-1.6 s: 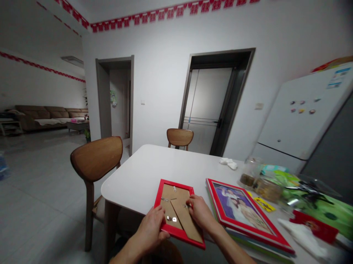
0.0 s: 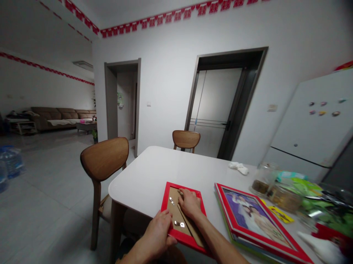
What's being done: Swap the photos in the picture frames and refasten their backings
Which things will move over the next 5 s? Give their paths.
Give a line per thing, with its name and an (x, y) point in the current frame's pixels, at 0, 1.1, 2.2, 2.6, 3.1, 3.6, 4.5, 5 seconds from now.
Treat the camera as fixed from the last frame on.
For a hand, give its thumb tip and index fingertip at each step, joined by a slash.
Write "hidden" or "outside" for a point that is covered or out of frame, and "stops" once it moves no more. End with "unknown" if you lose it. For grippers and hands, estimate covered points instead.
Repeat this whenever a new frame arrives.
small red picture frame: (185, 216) (189, 219) (186, 201) (189, 203) (188, 210) (189, 211) (191, 217) (189, 213)
brown frame backing board: (184, 214) (176, 194) (143, 196) stops
wedding couple photo with white back: hidden hidden (190, 196) (183, 177) (165, 201) (166, 204) (183, 198) (192, 211)
left hand: (177, 244)/(175, 222) (166, 201)/(166, 193) (205, 234)/(191, 202) (172, 192)/(175, 181) (148, 206)/(145, 191) (155, 228)/(163, 205) (172, 201)/(175, 199) (178, 234)/(175, 210)
right hand: (181, 196)/(179, 191) (179, 197)/(179, 191) (200, 199)/(206, 187) (200, 205)/(206, 191) (206, 216)/(205, 204) (206, 218)/(204, 208) (191, 199)/(184, 196) (203, 206)/(194, 200)

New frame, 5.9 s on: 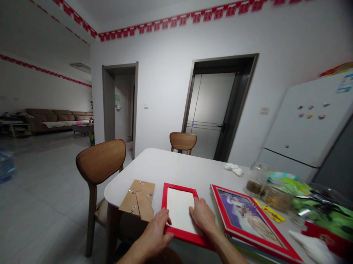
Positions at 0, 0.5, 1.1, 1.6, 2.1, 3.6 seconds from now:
brown frame backing board: (139, 199) (138, 197) (171, 205) (182, 210) (182, 210) (178, 210)
left hand: (169, 236)/(173, 225) (129, 214)/(133, 203) (170, 222)/(171, 212) (178, 228)/(177, 225) (180, 239)/(177, 219) (174, 240)/(175, 223)
right hand: (194, 206)/(194, 202) (144, 213)/(147, 204) (188, 218)/(185, 207) (194, 226)/(190, 217) (183, 233)/(177, 229) (170, 205)/(165, 206)

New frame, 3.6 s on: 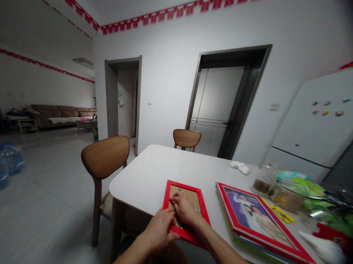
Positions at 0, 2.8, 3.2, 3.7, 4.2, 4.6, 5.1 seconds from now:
small red picture frame: (186, 210) (210, 180) (192, 166) stops
wedding couple photo with white back: hidden (211, 178) (192, 164) (197, 164) (197, 164) (197, 164) (192, 166)
large red framed portrait with album stack: (255, 217) (209, 196) (190, 180) (191, 170) stops
left hand: (180, 237)/(181, 219) (199, 194)/(198, 184) (182, 178)/(183, 170) (195, 170)/(188, 158) (208, 165)/(205, 160) (186, 153)/(198, 175) (184, 184)/(184, 190)
right hand: (175, 201)/(170, 203) (226, 190)/(219, 186) (203, 173)/(199, 172) (205, 168)/(208, 153) (217, 165)/(209, 159) (212, 158)/(206, 176) (192, 180)/(189, 175)

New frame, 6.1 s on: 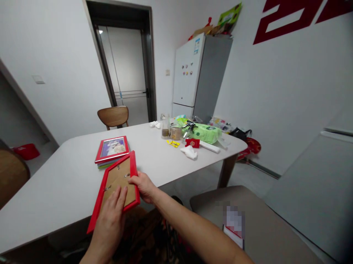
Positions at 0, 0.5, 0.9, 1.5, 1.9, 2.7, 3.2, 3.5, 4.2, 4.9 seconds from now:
small red picture frame: (117, 188) (124, 195) (123, 195) (118, 194) (119, 195) (115, 196) (116, 195) (114, 195) (114, 191) (119, 190)
brown frame backing board: (118, 185) (126, 194) (118, 195) (118, 195) (118, 195) (118, 195) (118, 195) (111, 194) (101, 191) (55, 216)
left hand: (121, 208)/(126, 188) (131, 218)/(139, 200) (118, 231)/(114, 211) (109, 235)/(108, 215) (109, 236)/(107, 216) (108, 234)/(109, 209) (106, 233)/(106, 215) (103, 231)/(104, 218) (102, 213)/(97, 196) (46, 217)/(47, 211)
right hand: (128, 181)/(124, 176) (141, 183)/(138, 180) (136, 181)/(134, 182) (130, 180)/(131, 182) (131, 179)/(130, 181) (109, 181)/(111, 181) (113, 182)/(111, 176) (117, 207)/(112, 207) (117, 190)/(113, 182) (135, 181)/(134, 172)

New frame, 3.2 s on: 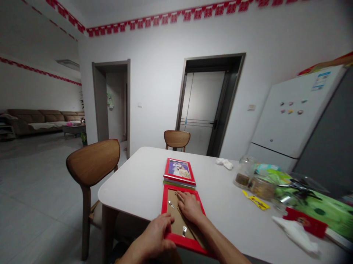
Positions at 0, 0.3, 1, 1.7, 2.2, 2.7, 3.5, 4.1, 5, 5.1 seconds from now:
small red picture frame: (184, 216) (183, 214) (183, 210) (183, 211) (194, 211) (189, 209) (196, 217) (197, 220) stops
brown frame backing board: (181, 215) (182, 212) (181, 204) (146, 200) (138, 201) stops
wedding couple photo with white back: hidden hidden hidden (181, 209) (189, 204) (175, 202) (162, 207) (166, 204) (197, 215) (197, 214)
left hand: (173, 248)/(175, 229) (171, 243)/(172, 230) (174, 224)/(171, 205) (136, 196)/(136, 191) (186, 228)/(180, 200) (190, 218)/(192, 196) (149, 211)/(148, 201) (159, 204)/(153, 196) (186, 217)/(177, 198) (187, 223)/(178, 198)
right hand: (181, 200)/(178, 192) (184, 229)/(178, 225) (188, 211)/(183, 201) (203, 214)/(201, 203) (206, 203)/(204, 191) (199, 199)/(201, 188) (216, 218)/(214, 210) (183, 205)/(181, 200) (208, 212)/(200, 202) (210, 212)/(200, 201)

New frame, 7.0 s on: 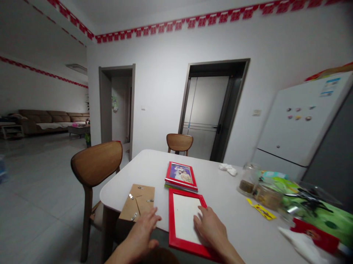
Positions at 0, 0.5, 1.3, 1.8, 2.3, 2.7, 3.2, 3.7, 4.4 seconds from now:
small red picture frame: (190, 219) (190, 219) (191, 219) (185, 216) (185, 215) (185, 216) (185, 218) (185, 219) (184, 223)
brown frame backing board: (138, 202) (143, 200) (191, 218) (186, 215) (186, 214) (185, 215) (185, 217) stops
left hand: (154, 243)/(161, 219) (136, 210)/(141, 204) (188, 236)/(191, 236) (183, 247)/(181, 231) (182, 246)/(178, 223) (180, 246)/(178, 226) (180, 247)/(179, 224) (181, 249)/(180, 233) outside/(178, 231)
right hand: (197, 214)/(198, 207) (149, 213)/(152, 200) (204, 241)/(203, 225) (186, 237)/(181, 230) (187, 250)/(178, 233) (194, 220)/(192, 210) (196, 216)/(195, 220) (175, 211)/(169, 211) (180, 198)/(181, 201)

